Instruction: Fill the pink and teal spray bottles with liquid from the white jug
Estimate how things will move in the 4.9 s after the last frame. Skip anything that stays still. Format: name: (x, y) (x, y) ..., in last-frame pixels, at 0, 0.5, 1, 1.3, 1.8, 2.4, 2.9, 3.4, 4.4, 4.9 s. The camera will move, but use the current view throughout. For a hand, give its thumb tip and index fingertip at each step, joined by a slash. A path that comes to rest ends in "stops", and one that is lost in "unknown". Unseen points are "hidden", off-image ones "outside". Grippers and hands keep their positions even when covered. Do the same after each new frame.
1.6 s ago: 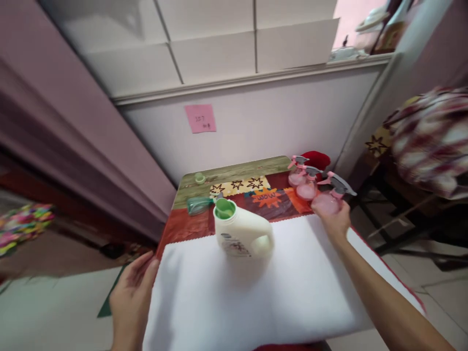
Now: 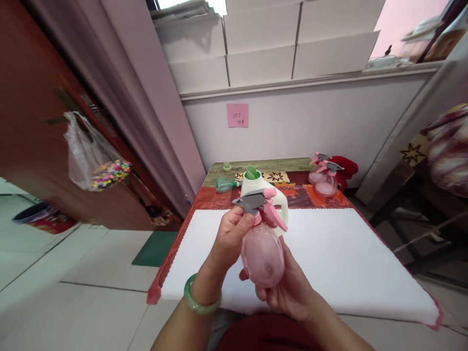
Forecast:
pink translucent bottle: (263, 255) (276, 242) (293, 233) (300, 197) (286, 177) (284, 173) (283, 169) (282, 164) (264, 151) (259, 149)
pink and grey spray head: (257, 203) (243, 190) (197, 200) (206, 220) (210, 220) (212, 219) stops
left hand: (252, 213)/(262, 213) (258, 206)/(251, 196) (192, 206)/(200, 201) (207, 225)/(212, 223) (213, 225)/(216, 223) stops
right hand: (279, 234)/(244, 260) (266, 262)/(288, 232) (291, 246)/(303, 225) (294, 207)/(313, 187) (280, 188)/(293, 166) (282, 182)/(288, 160) (279, 180)/(287, 151) (277, 175)/(284, 143) (258, 158)/(258, 134) (251, 156)/(252, 135)

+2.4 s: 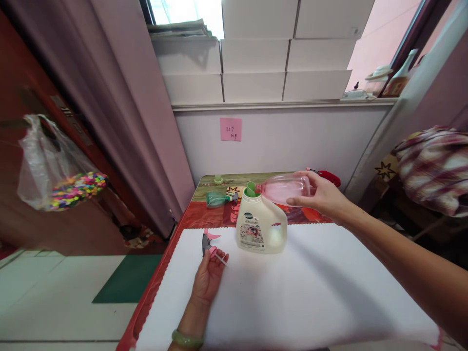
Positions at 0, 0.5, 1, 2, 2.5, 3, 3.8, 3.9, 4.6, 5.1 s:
pink translucent bottle: (284, 190) (284, 186) (283, 181) (265, 167) (261, 165) (262, 166) (273, 169) (277, 168) (301, 256) (298, 264)
pink and grey spray head: (208, 243) (209, 242) (209, 242) (209, 242) (210, 242) (210, 242) (212, 242) (212, 242) (198, 223) (206, 222)
left hand: (209, 249)/(213, 249) (210, 249)/(213, 249) (210, 249)/(214, 249) (209, 248)/(214, 248) (209, 248)/(214, 248) (209, 248)/(214, 248) (209, 248)/(215, 248) (209, 248)/(215, 249) (197, 229)/(204, 230) (210, 230)/(214, 231)
right hand: (288, 201)/(291, 178) (286, 199)/(290, 169) (284, 194)/(287, 161) (265, 177)/(262, 151) (258, 174)/(256, 152) (260, 174)/(259, 153) (276, 177)/(277, 153) (281, 179)/(284, 155) (312, 269)/(310, 238) (310, 281)/(308, 244)

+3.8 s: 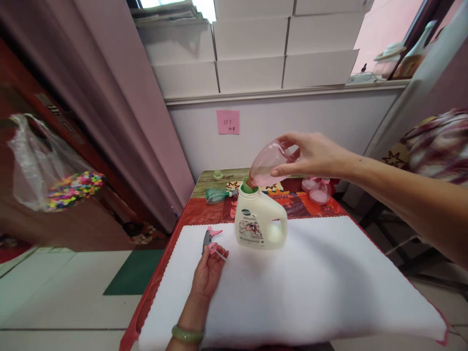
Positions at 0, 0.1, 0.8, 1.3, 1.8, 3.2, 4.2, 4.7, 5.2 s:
pink translucent bottle: (269, 164) (273, 162) (299, 255) (296, 263) (286, 265) (291, 280) (261, 277) (259, 283) (236, 273)
pink and grey spray head: (210, 239) (210, 239) (192, 222) (198, 222) (231, 228) (240, 235) (221, 225) (220, 226) (207, 229)
left hand: (208, 245)/(213, 246) (207, 245)/(213, 246) (191, 229)/(199, 229) (202, 231)/(208, 231) (239, 239)/(241, 235) (248, 244)/(249, 244) (230, 245)/(240, 241) (225, 245)/(234, 241) unknown
right hand: (271, 172)/(274, 146) (276, 175)/(281, 147) (311, 269)/(310, 236) (309, 281)/(307, 241) (285, 292)/(304, 247) (293, 288)/(294, 300) (267, 320)/(278, 253) (277, 282)/(255, 266) (240, 291)/(230, 264)

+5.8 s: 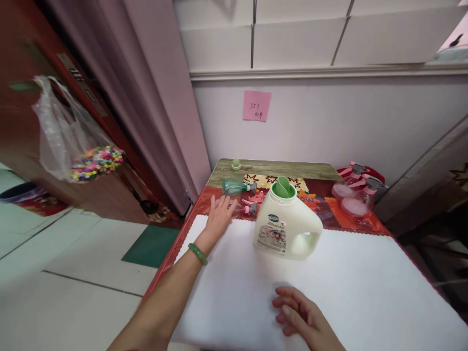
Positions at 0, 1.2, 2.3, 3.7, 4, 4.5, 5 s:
pink translucent bottle: (355, 204) (359, 198) outside (344, 331) (335, 330) (324, 307) (346, 277)
pink and grey spray head: (372, 185) (370, 183) (318, 262) (294, 238) (304, 237) (278, 229) (194, 217)
left hand: (227, 217)/(235, 201) (227, 240)/(187, 212) (348, 343)/(354, 308) (337, 278)/(318, 250) (338, 283)/(327, 255) (317, 254)/(305, 237) (188, 224)/(191, 207)
right hand: (285, 306)/(275, 295) (348, 198)/(370, 197) (390, 335)/outside outside/(341, 281) (373, 324)/(300, 291) outside/(341, 283) (356, 310)/(361, 259)

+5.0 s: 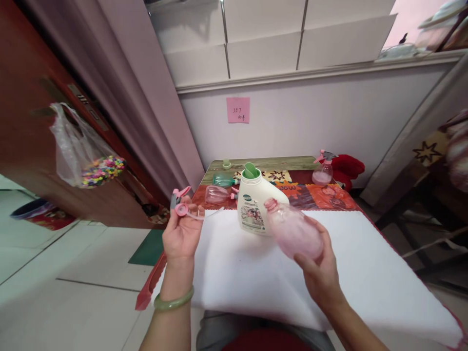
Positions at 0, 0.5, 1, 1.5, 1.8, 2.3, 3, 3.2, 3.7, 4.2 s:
pink translucent bottle: (294, 232) (291, 177) (281, 173) (276, 165) (274, 163) (273, 159) (257, 146) (256, 145) (253, 143) (253, 143)
pink and grey spray head: (181, 202) (207, 227) (210, 227) stops
left hand: (176, 206)/(179, 194) (207, 231)/(208, 229) (209, 231)/(211, 228) stops
right hand: (293, 249)/(308, 219) (290, 189)/(303, 162) (281, 185)/(289, 156) (279, 173)/(281, 147) (274, 173)/(278, 143) (270, 166)/(278, 131) (252, 150)/(251, 124) (249, 147)/(248, 124) (245, 147)/(242, 124) (245, 147)/(241, 125)

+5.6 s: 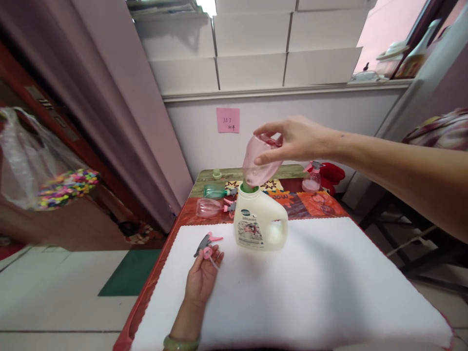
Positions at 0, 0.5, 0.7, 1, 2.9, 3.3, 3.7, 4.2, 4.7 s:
pink translucent bottle: (261, 160) (272, 164) (273, 163) (276, 165) (283, 274) (291, 280) (297, 291) (293, 288) (275, 295)
pink and grey spray head: (206, 245) (207, 244) (206, 245) (207, 245) (234, 231) (240, 233) (247, 236) (244, 234) (235, 235)
left hand: (204, 250)/(208, 247) (204, 250)/(209, 247) (204, 250)/(209, 246) (204, 250)/(210, 245) (236, 239)/(245, 229) (243, 243)/(255, 239) (253, 250)/(258, 242) (252, 252)/(260, 243) (247, 254)/(248, 247)
right hand: (256, 162)/(253, 138) (274, 165)/(270, 141) (276, 164)/(273, 140) (278, 168)/(276, 141) (295, 303)/(302, 251) (282, 313)/(314, 272) (287, 304)/(298, 329) (288, 323)/(312, 262) (296, 303)/(270, 261)

